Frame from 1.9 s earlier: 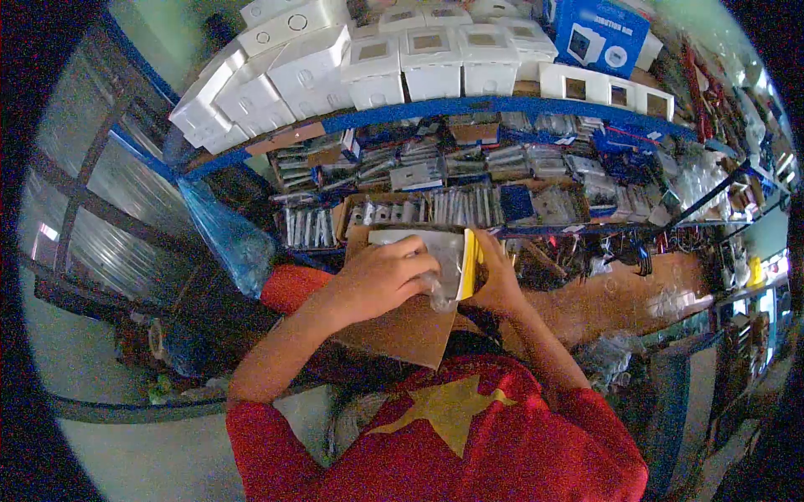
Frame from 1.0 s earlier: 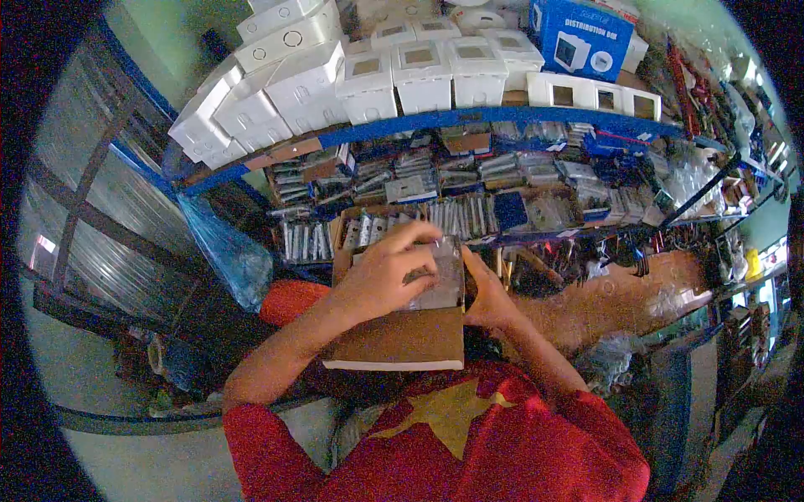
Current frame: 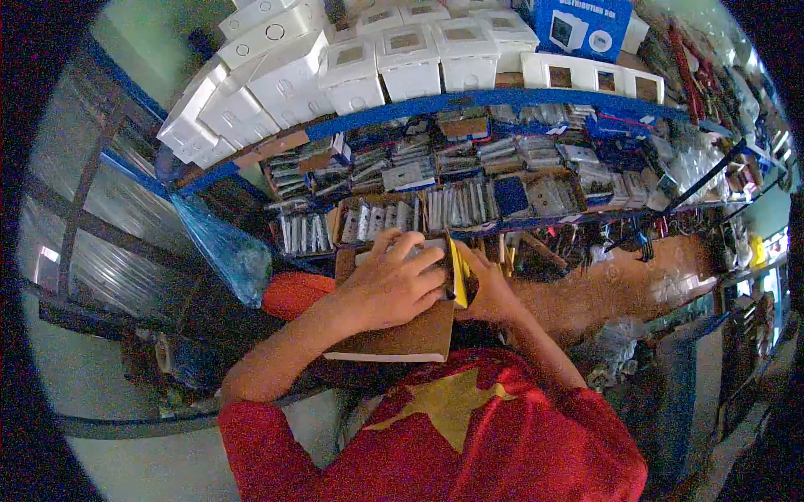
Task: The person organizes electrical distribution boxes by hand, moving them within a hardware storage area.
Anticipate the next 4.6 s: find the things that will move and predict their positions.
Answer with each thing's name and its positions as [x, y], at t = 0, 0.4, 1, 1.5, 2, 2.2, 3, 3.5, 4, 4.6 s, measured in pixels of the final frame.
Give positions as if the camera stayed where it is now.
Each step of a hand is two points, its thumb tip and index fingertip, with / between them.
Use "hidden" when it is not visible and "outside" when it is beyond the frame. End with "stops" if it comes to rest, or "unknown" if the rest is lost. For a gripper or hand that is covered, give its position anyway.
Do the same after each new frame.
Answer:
yellow and white carton: [402, 299] [402, 297] [402, 299] [424, 279] [439, 266] [434, 268] [413, 297] [416, 300] [414, 296] [404, 302]
plastic-wrapped white distribution box: [421, 261] [416, 271] [412, 266] [433, 255] [445, 250] [444, 253] [429, 278] [437, 269] [420, 284] [401, 276]
left hand: [436, 294]/[435, 280] [424, 283]/[429, 273] [434, 309]/[422, 289] [349, 238]/[356, 196] [393, 266]/[408, 230] [397, 272]/[413, 244] [425, 273]/[449, 238] [423, 299]/[437, 283] [424, 279]/[450, 269] [385, 319]/[422, 283]
right hand: [450, 312]/[457, 240] [449, 315]/[454, 241] [443, 310]/[454, 246] [469, 298]/[490, 229] [472, 310]/[489, 237] [472, 307]/[486, 234] [461, 317]/[474, 238] [458, 322]/[476, 247] [459, 328]/[466, 257] [457, 327]/[466, 256]

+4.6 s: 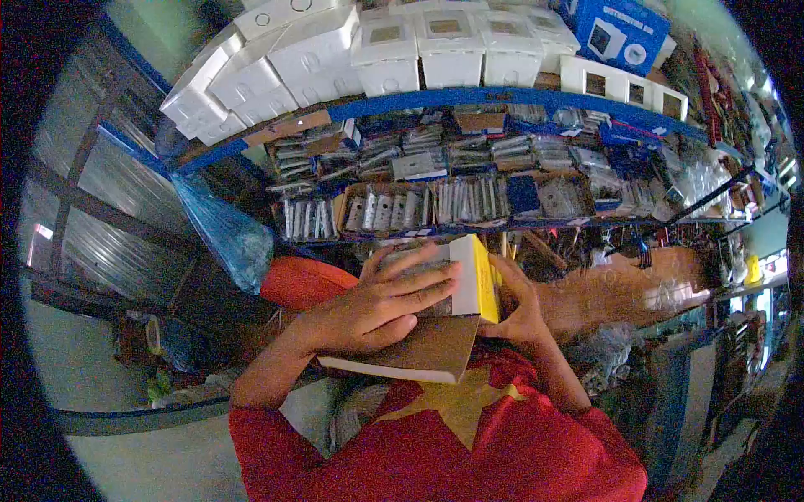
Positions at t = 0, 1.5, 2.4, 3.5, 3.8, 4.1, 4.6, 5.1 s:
yellow and white carton: [427, 301] [452, 276] [464, 280] [456, 290] [456, 288] [469, 286] [480, 286] [473, 294]
left hand: [411, 321]/[452, 284] [396, 309]/[373, 228] [406, 300]/[399, 244] [411, 312]/[385, 256] [420, 305]/[391, 261] [423, 272]/[410, 218] [431, 277]/[434, 241] [422, 281]/[417, 271]
right hand: [475, 328]/[490, 256] [513, 302]/[517, 262] [522, 305]/[521, 276] [506, 324]/[509, 283] [510, 319]/[514, 280] [517, 330]/[518, 290] [525, 312]/[522, 279] [511, 325]/[511, 288]

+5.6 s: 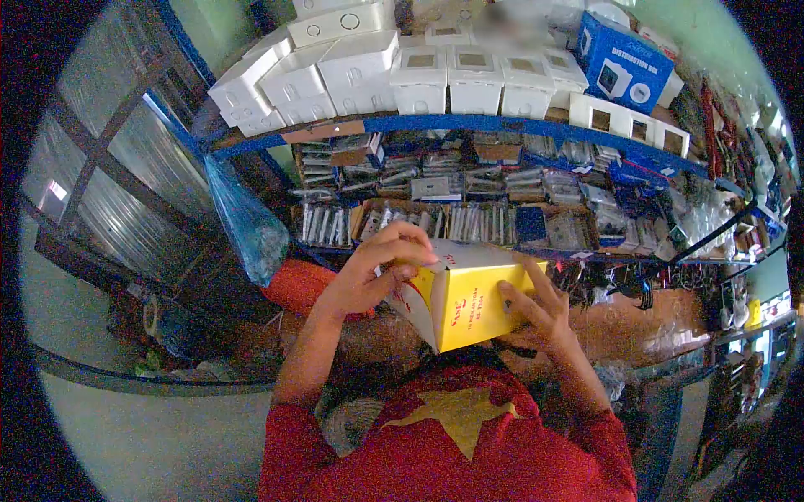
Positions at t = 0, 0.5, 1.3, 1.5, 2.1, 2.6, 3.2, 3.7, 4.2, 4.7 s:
yellow and white carton: [462, 291] [469, 279] [462, 277] [462, 279] [469, 274] [470, 262] [504, 278] [494, 277] [503, 274] [536, 181]
dark red cloth: [518, 351] [515, 342] hidden hidden [528, 343] [520, 344] hidden hidden hidden [576, 307]
left hand: [419, 276]/[426, 266] [422, 268]/[425, 252] [408, 215]/[414, 218] [413, 200]/[414, 222] [445, 183]/[439, 213] [486, 182]/[454, 203] [504, 247]/[505, 179] [473, 227]/[474, 182] [457, 250]/[466, 182] [510, 292]/[427, 212]
right hand: [503, 330]/[502, 287] [498, 323]/[504, 276] [513, 301]/[503, 290] [511, 302]/[503, 292] [509, 315]/[529, 263] [505, 314]/[530, 255] [528, 283]/[505, 262] [509, 274]/[484, 262] [527, 263]/[496, 255] [586, 241]/[586, 182]

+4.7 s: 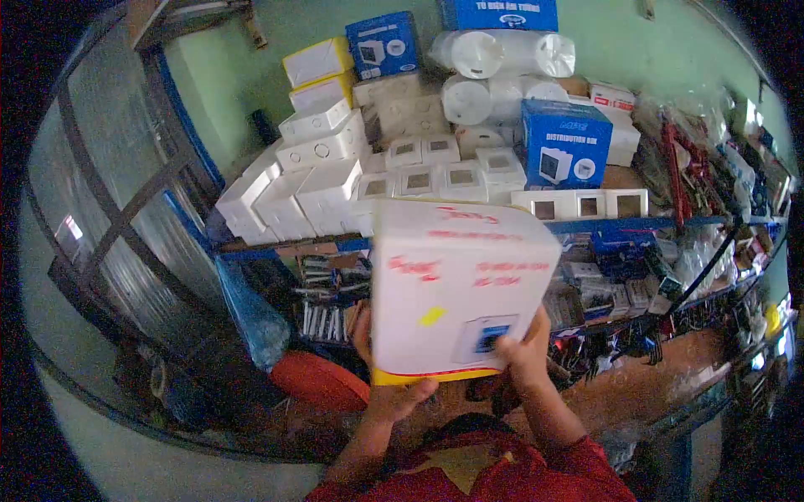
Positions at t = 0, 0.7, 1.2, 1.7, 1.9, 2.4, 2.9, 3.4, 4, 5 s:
yellow and white carton: [459, 291] [300, 15] [325, 12] [330, 19] [324, 21] [328, 14] [349, 4] stops
yellow and white carton: [322, 93] [322, 93] [322, 93] [322, 93] [322, 93] [322, 93] [322, 93] [322, 93] [301, 99] [218, 82]
yellow and white carton: [317, 61] [317, 61] [317, 61] [317, 61] [317, 61] [317, 61] [317, 61] [317, 61] [305, 64] [322, 92]
dark red cloth: [495, 394] [473, 353] [471, 359] [456, 365] [453, 356] [478, 341] [495, 326] [433, 197] [347, 94] [342, 95]
left hand: [436, 383]/[372, 322] [263, 20]/[275, 29] outside/[309, 8] outside/[315, 11] [304, 8]/[309, 8] [323, 2]/[299, 6] [344, 6]/[327, 13] [306, 96]/[291, 81] [296, 107]/[291, 84] [216, 94]/[194, 81]
right hand: [492, 340]/[509, 282] [509, 304]/[516, 294] [519, 327]/[526, 324] [513, 325]/[515, 321] [507, 316]/[511, 315] [515, 311]/[523, 307] [521, 302]/[533, 294] [440, 184]/[461, 158] [322, 66]/[329, 44] [314, 69]/[317, 54]

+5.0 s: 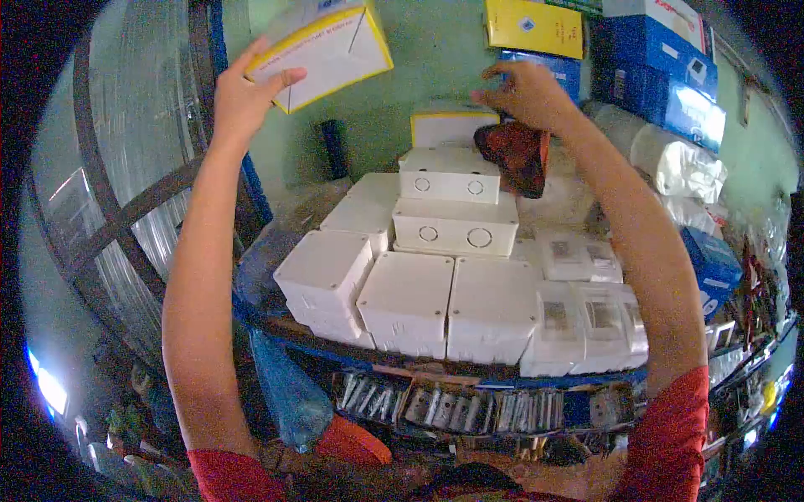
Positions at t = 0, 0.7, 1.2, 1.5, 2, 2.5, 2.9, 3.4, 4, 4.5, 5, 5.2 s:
yellow and white carton: [322, 56] [710, 459] outside outside [644, 484] [617, 488] [636, 491] [603, 479] [583, 451] [571, 425] [549, 384] [555, 378]
white distribution box with blue window: hidden hidden hidden [640, 500] [641, 477] [623, 481] [632, 487] [604, 476] [587, 445] [527, 468] [490, 474] [511, 470]
clear plastic bag: hidden hidden hidden hidden [631, 472] [621, 480] [621, 485] [582, 468] [575, 438] [450, 436] [433, 445] [452, 442]
dark red cloth: [515, 156] outside outside outside outside outside outside outside outside [566, 475] [544, 442] [562, 448]
left hand: [305, 78]/[267, 42] outside/[720, 465] outside/[676, 495] outside/[653, 501] outside outside outside/[627, 499] outside [592, 459]/[590, 457] [462, 472]/[445, 476] [425, 468]/[407, 470] [460, 476]/[448, 481]
right hand: [486, 100]/[486, 77] outside/[719, 427] outside/[657, 494] outside/[648, 500] outside/[665, 489] outside/[651, 490] outside/[656, 485] outside/[626, 476] [572, 491]/[607, 452] [561, 457]/[591, 426] [554, 412]/[567, 384] [578, 425]/[581, 419]

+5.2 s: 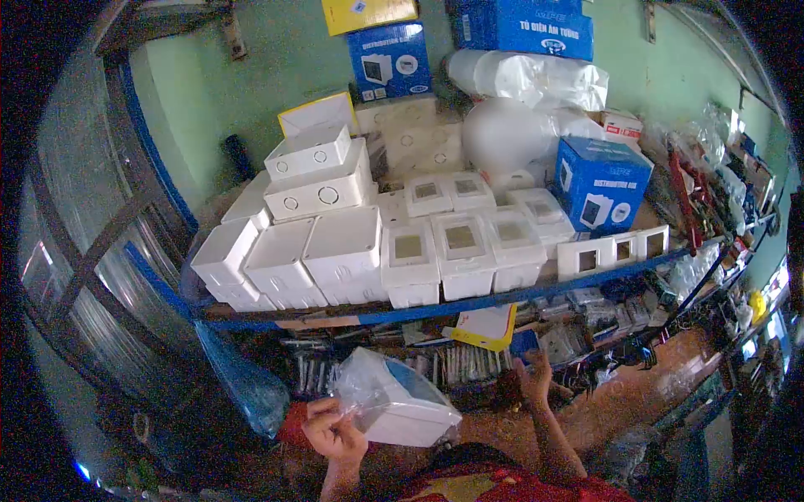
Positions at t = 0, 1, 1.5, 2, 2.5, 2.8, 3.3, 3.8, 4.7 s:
yellow and white carton: [485, 326] [485, 326] [485, 326] [485, 326] [485, 326] [485, 326] [489, 325] [527, 335] [527, 335]
white distribution box with blue window: [402, 402] [598, 404] [636, 399] [589, 431] [509, 432] [413, 442] [381, 429] [399, 395] [478, 337]
clear plastic bag: [379, 394] [583, 402] [611, 389] [574, 409] [548, 420] [546, 399] [441, 371] [356, 338] [356, 338]
dark red cloth: [507, 389] [578, 466] [611, 462] [573, 478] [590, 450] [559, 423] [446, 325] [494, 356] [560, 421]
left hand: [350, 409]/[337, 413] [593, 411]/[590, 394] [650, 435]/[636, 426] [586, 445]/[583, 394] [483, 455]/[462, 419] [386, 456]/[372, 434] [349, 447]/[362, 432] [375, 410]/[385, 398] [466, 354]/[474, 340]
right hand: [517, 363]/[520, 356] [632, 416]/[614, 396] [664, 420]/[648, 402] [612, 431]/[595, 412] [584, 411]/[585, 415] [606, 362]/[603, 365] [480, 270]/[480, 272] [516, 308]/[515, 313] [592, 404]/[570, 403]

